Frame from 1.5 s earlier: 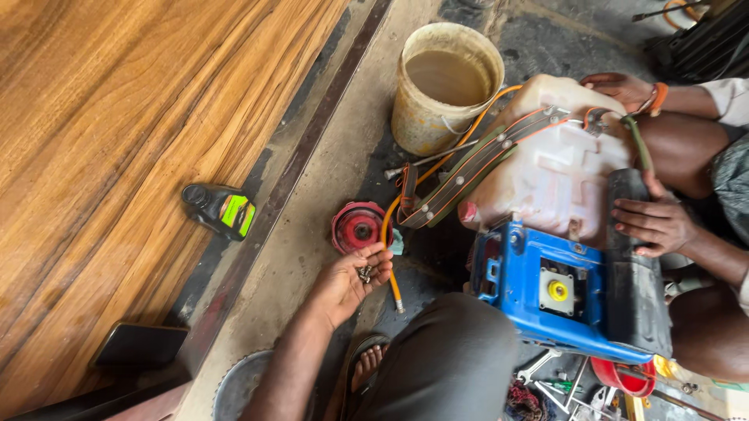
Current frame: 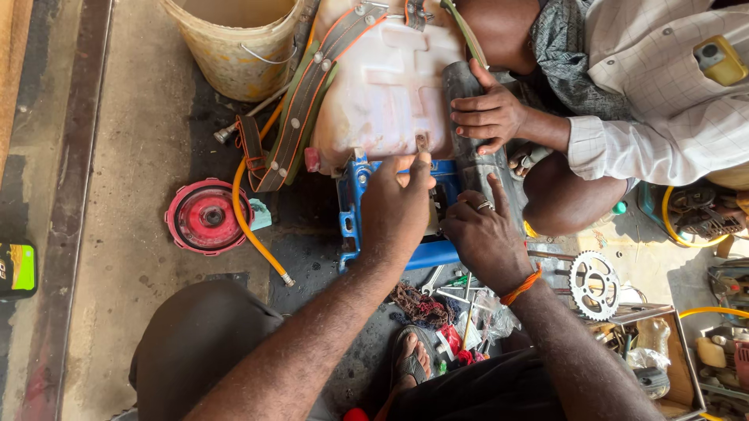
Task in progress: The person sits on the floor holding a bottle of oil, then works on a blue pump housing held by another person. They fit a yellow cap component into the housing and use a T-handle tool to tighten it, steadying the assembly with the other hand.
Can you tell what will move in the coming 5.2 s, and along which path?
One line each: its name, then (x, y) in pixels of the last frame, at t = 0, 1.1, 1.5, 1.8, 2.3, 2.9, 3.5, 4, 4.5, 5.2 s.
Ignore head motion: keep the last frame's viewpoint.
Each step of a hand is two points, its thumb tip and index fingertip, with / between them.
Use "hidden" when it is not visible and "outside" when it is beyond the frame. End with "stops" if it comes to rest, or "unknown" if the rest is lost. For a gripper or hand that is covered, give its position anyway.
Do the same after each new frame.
left hand: (424, 157)/(416, 165) (432, 153)/(424, 165) (430, 152)/(421, 164) (429, 151)/(419, 162) (416, 170)/(422, 180) (419, 176)/(430, 177) (414, 156)/(423, 167) (413, 161)/(413, 165) (416, 171)/(422, 162) (428, 173)/(428, 175)
right hand: (452, 232)/(448, 228) (443, 231)/(439, 222) (442, 235)/(442, 219) (438, 231)/(445, 223) (433, 236)/(446, 228) (435, 232)/(441, 214) (436, 231)/(445, 224) stops

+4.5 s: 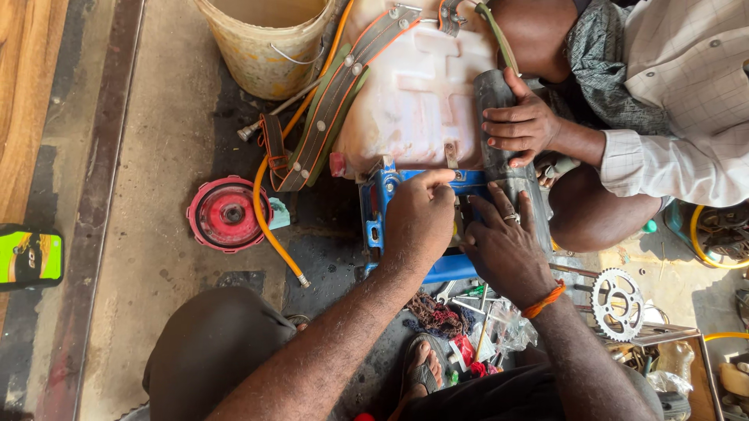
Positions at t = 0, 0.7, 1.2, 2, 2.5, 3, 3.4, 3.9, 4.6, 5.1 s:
left hand: (445, 184)/(451, 174) (459, 186)/(457, 188) (459, 195)/(462, 196) (437, 167)/(421, 170) (446, 165)/(430, 171) (448, 164)/(432, 169) (448, 164)/(432, 170) (448, 164)/(432, 171) (452, 163)/(437, 170) (452, 163)/(438, 170)
right hand: (460, 247)/(468, 243) (460, 245)/(469, 241) (472, 202)/(467, 187) (442, 212)/(441, 201) (443, 213)/(446, 202) (445, 212)/(444, 199) (445, 216)/(445, 203) (444, 213)/(445, 201) (447, 216)/(449, 200) (446, 219)/(446, 207)

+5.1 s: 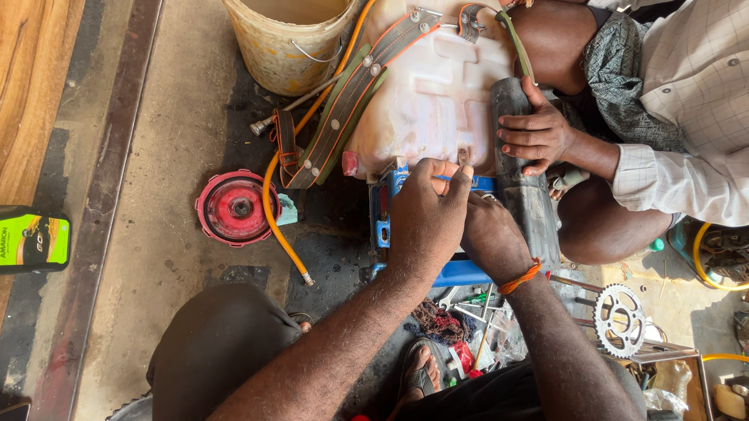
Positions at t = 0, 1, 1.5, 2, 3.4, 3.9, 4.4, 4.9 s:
right hand: (455, 225)/(456, 212) (458, 226)/(461, 216) (456, 220)/(456, 207) (455, 228)/(457, 216) (453, 234)/(456, 223) (447, 235)/(454, 225) stops

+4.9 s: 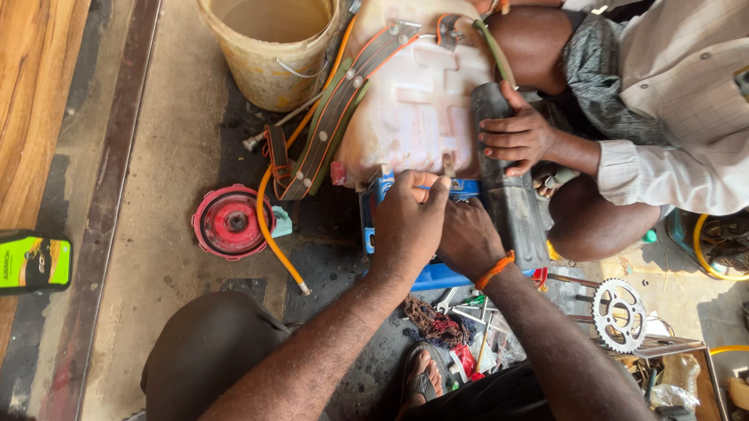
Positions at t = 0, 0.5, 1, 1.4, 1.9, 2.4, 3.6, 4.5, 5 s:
left hand: (445, 178)/(431, 182) (420, 201)/(429, 190) (415, 207)/(424, 191) (426, 204)/(436, 194) (420, 191)/(430, 181) (421, 189)/(431, 178) (421, 188)/(433, 179) (414, 191)/(427, 180) (424, 195)/(430, 184)
right hand: (434, 235)/(439, 228) (435, 232)/(435, 230) (436, 238)/(444, 218) (454, 242)/(452, 231) (436, 257)/(438, 247) (434, 257)/(431, 253) (440, 247)/(445, 241) (427, 257)/(438, 250) (428, 250)/(444, 252)

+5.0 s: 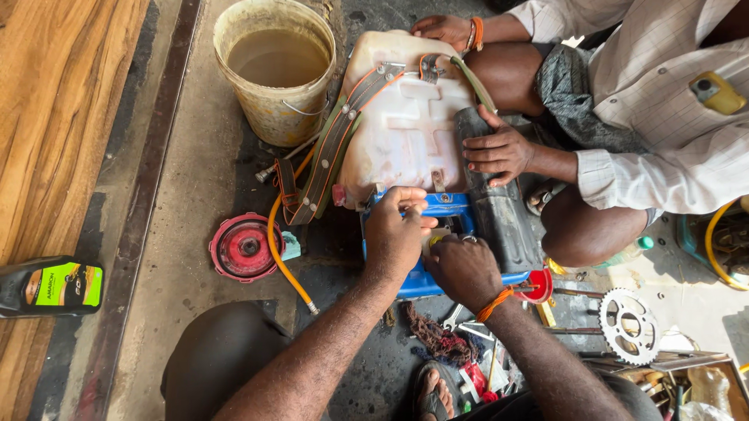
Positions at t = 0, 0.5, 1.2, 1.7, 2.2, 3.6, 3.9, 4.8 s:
left hand: (416, 207)/(421, 197) (422, 212)/(425, 207) (425, 216)/(428, 201) (435, 217)/(434, 217) (440, 215)/(436, 219) (425, 201)/(413, 204) (429, 201)/(417, 205) (426, 205)/(415, 210)
right hand: (426, 260)/(442, 263) (429, 258)/(439, 259) (430, 263)/(441, 267) (446, 235)/(443, 212) (456, 229)/(450, 217) (444, 232)/(465, 227) (453, 225)/(462, 231) (452, 230)/(461, 228)

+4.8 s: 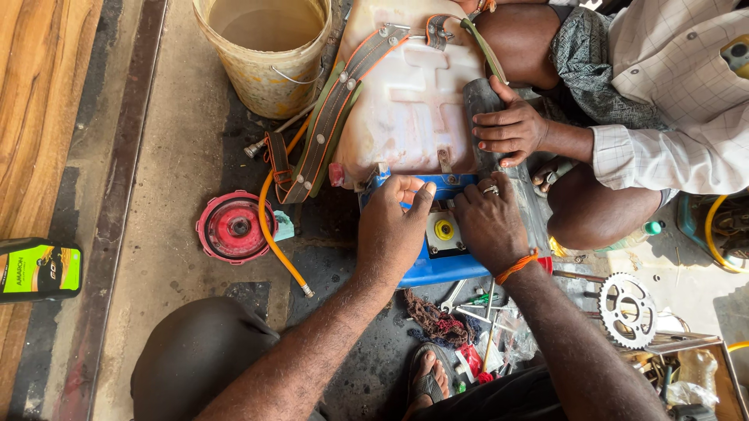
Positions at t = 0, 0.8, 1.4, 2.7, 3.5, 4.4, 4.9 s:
left hand: (431, 185)/(419, 190) (437, 187)/(424, 191) (433, 187)/(420, 193) (426, 185)/(414, 187) (432, 189)/(419, 193) (433, 185)/(420, 189) (412, 192)/(385, 185)

